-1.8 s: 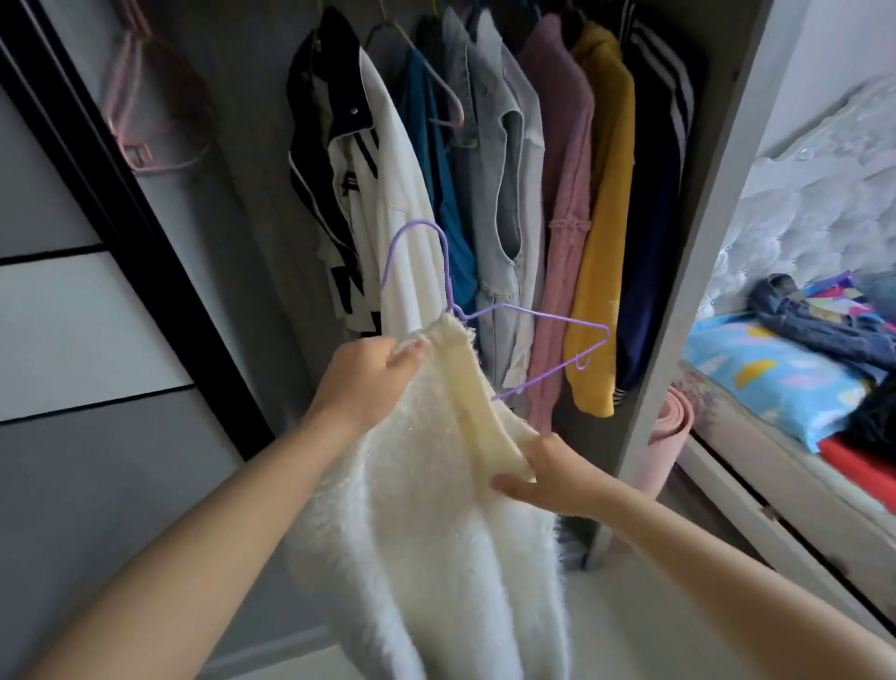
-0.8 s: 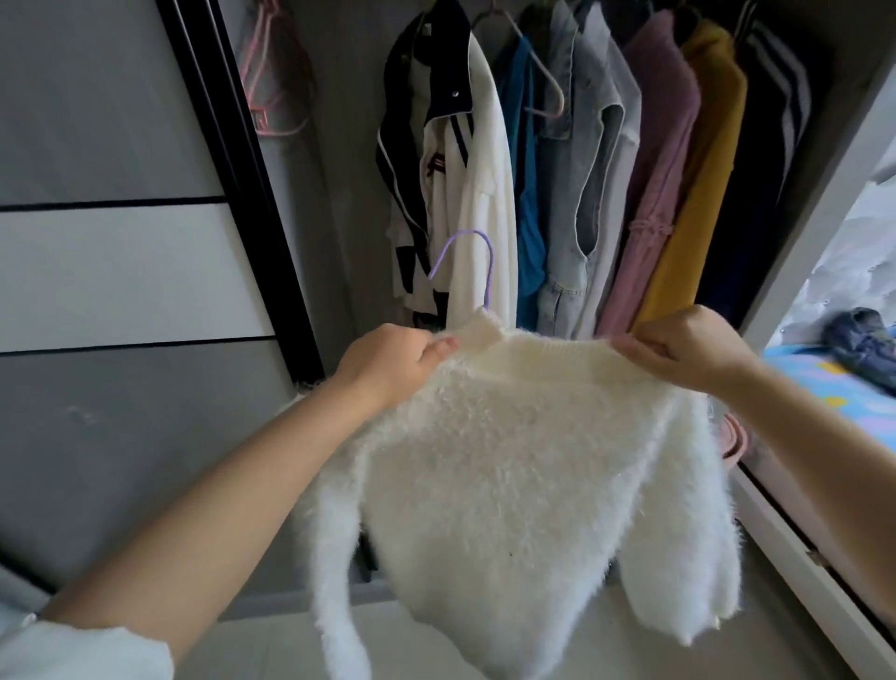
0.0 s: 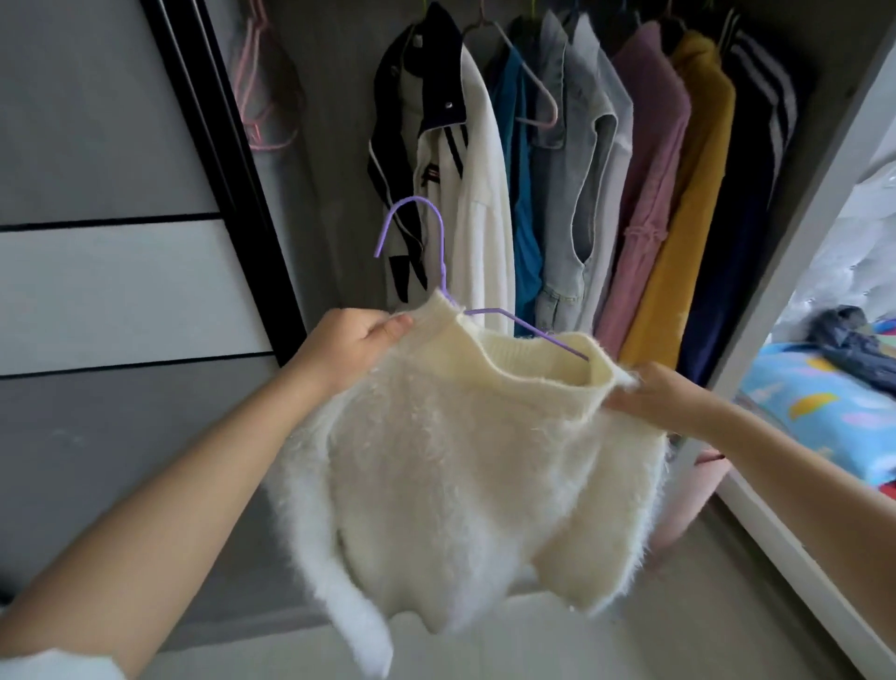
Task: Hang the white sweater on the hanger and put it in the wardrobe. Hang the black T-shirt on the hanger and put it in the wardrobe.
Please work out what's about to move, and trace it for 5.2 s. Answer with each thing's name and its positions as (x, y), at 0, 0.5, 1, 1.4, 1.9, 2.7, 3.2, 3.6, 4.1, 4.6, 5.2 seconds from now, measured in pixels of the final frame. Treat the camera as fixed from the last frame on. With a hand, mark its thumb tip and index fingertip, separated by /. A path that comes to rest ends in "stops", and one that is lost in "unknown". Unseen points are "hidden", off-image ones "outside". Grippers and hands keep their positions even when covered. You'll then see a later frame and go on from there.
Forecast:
white fluffy sweater: (469, 477) (485, 504) (505, 496) (500, 450) (464, 414) (403, 199) (378, 189) (373, 208) (361, 206) stops
purple hanger: (448, 301) (452, 316) (502, 314) (453, 295) (457, 196) outside outside outside outside hidden hidden
left hand: (410, 312)/(380, 349) (433, 343)/(381, 369) (360, 372)/(368, 394) (405, 343)/(389, 337) (391, 225)/(364, 261) (214, 19)/(204, 25) (202, 67)/(207, 69) unknown
right hand: (589, 398)/(609, 416) (544, 361)/(571, 387) (587, 354)/(633, 378) (559, 331)/(593, 352) (535, 275)/(566, 300) outside outside (355, 28)/(368, 32) (509, 195)/(520, 204) outside outside

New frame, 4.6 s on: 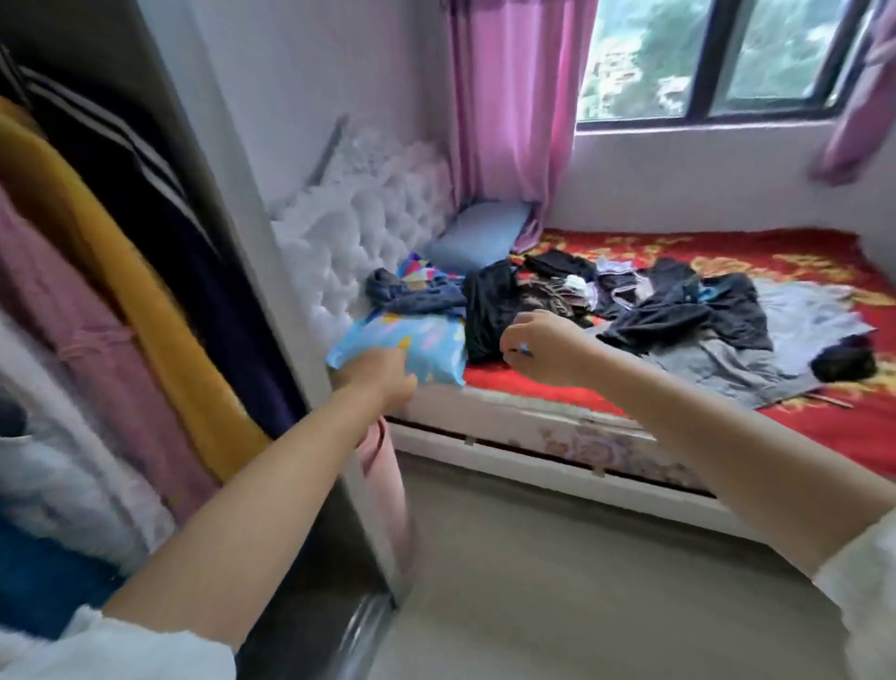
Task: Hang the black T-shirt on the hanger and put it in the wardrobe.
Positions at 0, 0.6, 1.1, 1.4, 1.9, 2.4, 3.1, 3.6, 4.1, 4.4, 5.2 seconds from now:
black and blue printed shirt: (658, 315) (658, 315) (658, 315) (658, 315) (658, 315) (658, 313) (647, 301) (630, 306) (585, 323) (592, 342) (561, 458)
left hand: (406, 370)/(397, 371) (579, 327)/(566, 332) (624, 305)/(612, 311) (636, 294)/(626, 300) (611, 313)/(605, 314) (610, 343)/(600, 333) (619, 311)/(624, 308) (614, 257)/(627, 249) (565, 255)/(577, 252) (520, 286)/(534, 284) (331, 398)/(365, 392)
right hand: (507, 351)/(507, 356) (698, 344)/(692, 351) (729, 317)/(727, 329) (723, 305)/(722, 315) (669, 318)/(663, 314) (646, 323)/(651, 331) (647, 290)/(657, 289) (657, 293)/(653, 287) (594, 363)/(574, 363) (562, 329)/(544, 338) (481, 420)/(469, 416)

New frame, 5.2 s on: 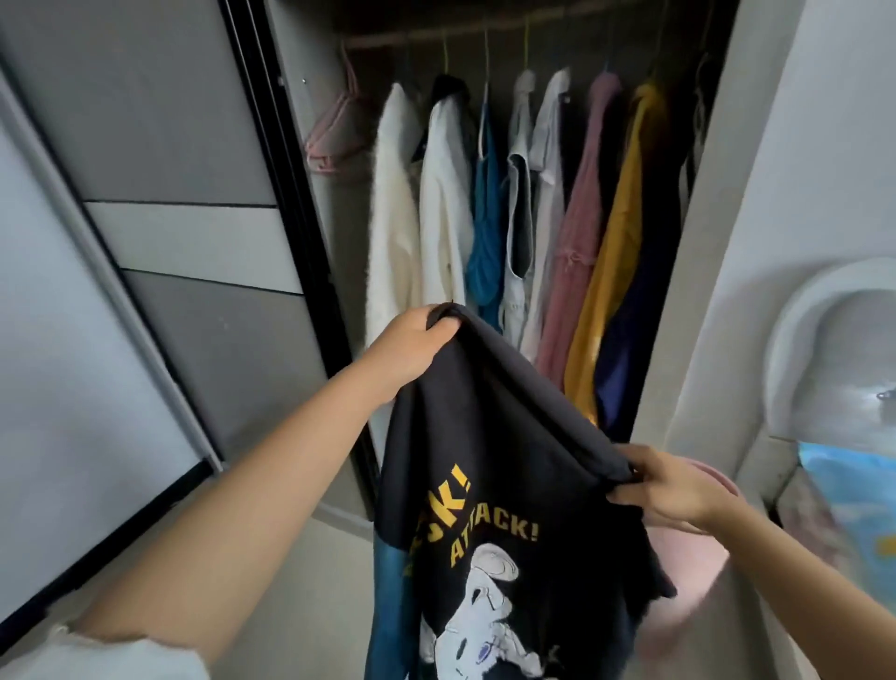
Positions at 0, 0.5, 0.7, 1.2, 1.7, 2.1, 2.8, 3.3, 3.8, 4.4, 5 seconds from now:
black and blue printed shirt: (497, 519) (427, 310) (412, 284) (379, 264) (271, 216) (235, 196) (257, 189) (245, 216) (190, 305) (224, 331) (279, 334)
light pink hanger: (343, 126) (343, 126) (343, 126) (343, 126) (343, 126) (340, 115) (364, 96) (370, 137) (371, 298) (425, 302) (423, 308)
left hand: (456, 311)/(472, 327) (412, 215)/(425, 206) (410, 236)/(404, 210) (369, 303)/(374, 307) (291, 179)/(288, 163) (259, 154)/(281, 137) (260, 170)/(283, 159) (255, 180)/(275, 170) (249, 253)/(227, 243) (285, 288)/(265, 276) (338, 279)/(331, 283)
right hand: (602, 509)/(594, 488) (417, 289)/(415, 264) (434, 240)/(418, 230) (389, 175)/(379, 170) (348, 184)/(341, 184) (318, 122)/(313, 122) (342, 116)/(348, 114) (351, 173)/(355, 190) (350, 263)/(335, 279) (393, 266)/(384, 281) (377, 275)/(371, 296)

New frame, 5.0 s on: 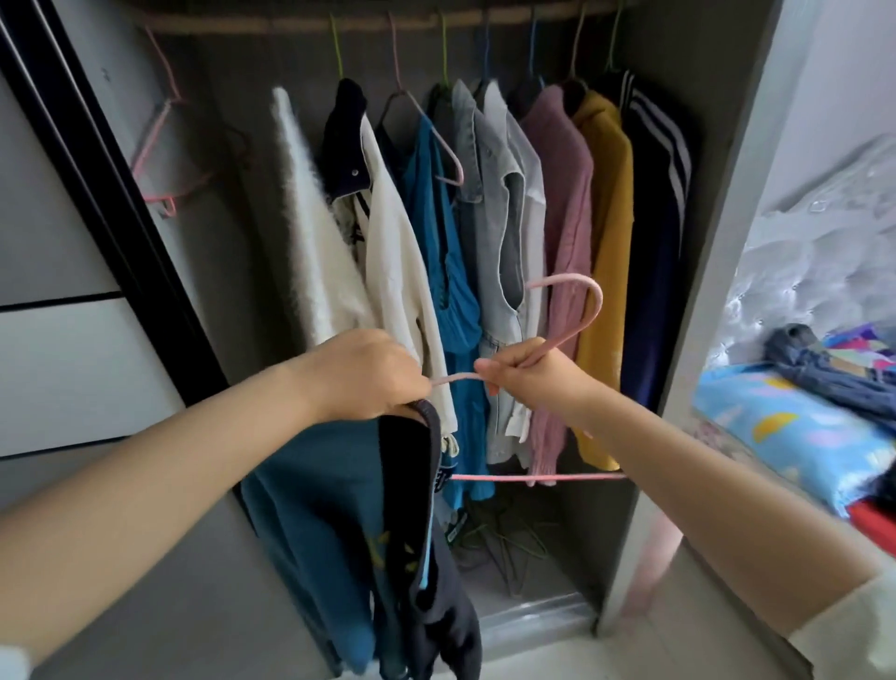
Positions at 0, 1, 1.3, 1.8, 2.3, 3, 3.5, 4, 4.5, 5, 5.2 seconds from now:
black and blue printed shirt: (371, 533) (434, 544) (406, 515) (423, 516) (460, 558) (397, 605) (393, 610) (444, 574) (462, 574) (435, 580) (410, 567)
light pink hanger: (497, 386) (547, 337) (489, 293) (434, 351) (436, 401) (353, 394) (363, 422) (431, 366) (380, 404) (358, 378) (348, 369)
left hand: (422, 391)/(395, 399) (470, 350)/(422, 354) (427, 280)/(388, 285) (374, 331)/(342, 369) (381, 391)/(346, 424) (297, 386)/(261, 429) (311, 426)/(276, 464) (280, 450)/(222, 477) (377, 397)/(367, 414) (356, 372)/(326, 405) (357, 371)/(322, 400)
right hand: (471, 363)/(489, 399) (517, 316)/(527, 333) (505, 524)/(495, 452) (590, 465)/(602, 458) (591, 413)/(557, 410) (526, 453)/(568, 467) (447, 447)/(478, 442) (511, 401)/(547, 405) (485, 430)/(528, 425) (553, 439)/(590, 427) (528, 456)/(559, 434)

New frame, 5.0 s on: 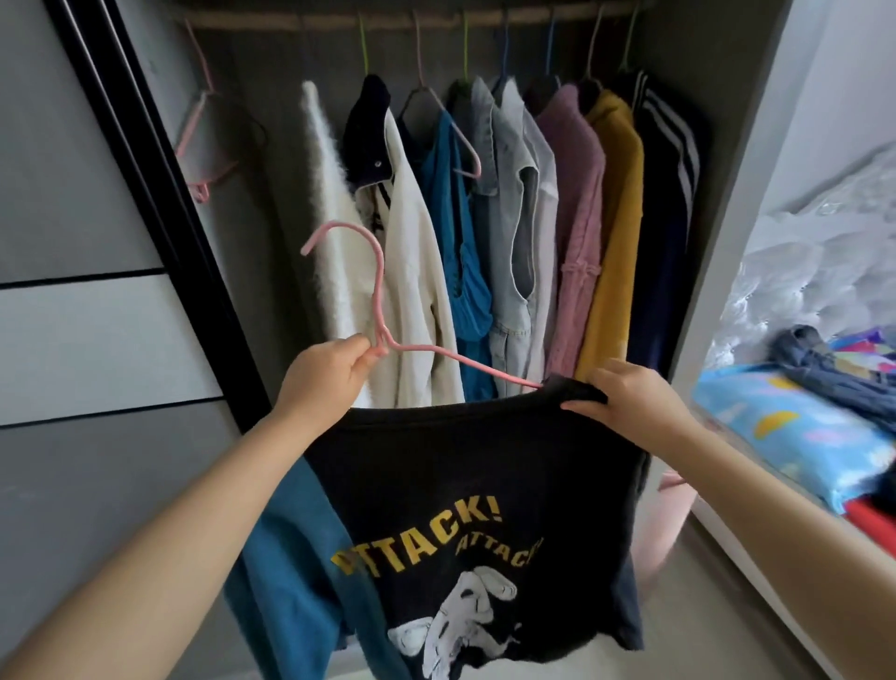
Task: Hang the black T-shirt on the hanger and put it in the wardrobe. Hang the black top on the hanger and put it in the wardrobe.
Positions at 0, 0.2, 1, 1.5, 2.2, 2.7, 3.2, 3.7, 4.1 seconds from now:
black and blue printed shirt: (448, 533) (426, 520) (347, 388) (267, 279) (274, 272) (232, 287) stops
light pink hanger: (388, 345) (379, 334) (251, 153) (239, 84) (246, 100) (195, 84) hidden hidden hidden
left hand: (381, 345)/(354, 373) (385, 340)/(350, 368) (209, 230)/(186, 205) (138, 131)/(133, 109) (142, 104)/(142, 108) (172, 168)/(170, 174) (583, 309)/(581, 309) outside outside
right hand: (559, 414)/(594, 403) (535, 429)/(564, 409) (367, 249)/(370, 263) (270, 137)/(275, 144) (263, 136)/(270, 140) (302, 188)/(318, 184) (696, 315)/(696, 326) outside outside

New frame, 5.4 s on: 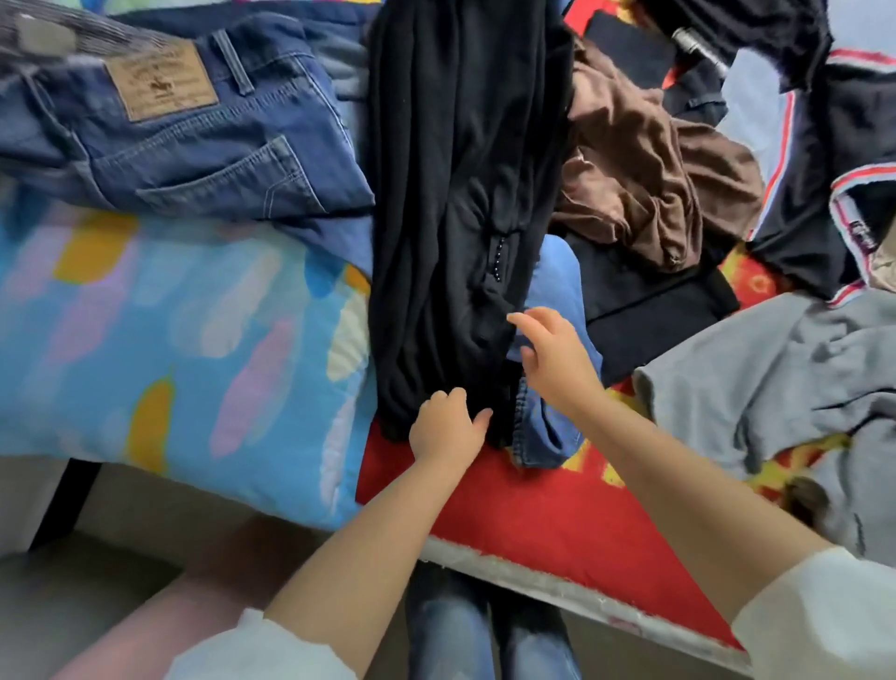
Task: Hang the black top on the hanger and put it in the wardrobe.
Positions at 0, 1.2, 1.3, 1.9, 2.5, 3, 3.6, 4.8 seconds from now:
black trousers: (462, 210) (552, 424) (558, 476) outside hidden hidden hidden hidden
left hand: (485, 401)/(457, 403) outside outside unknown
right hand: (536, 354)/(515, 328) outside outside unknown

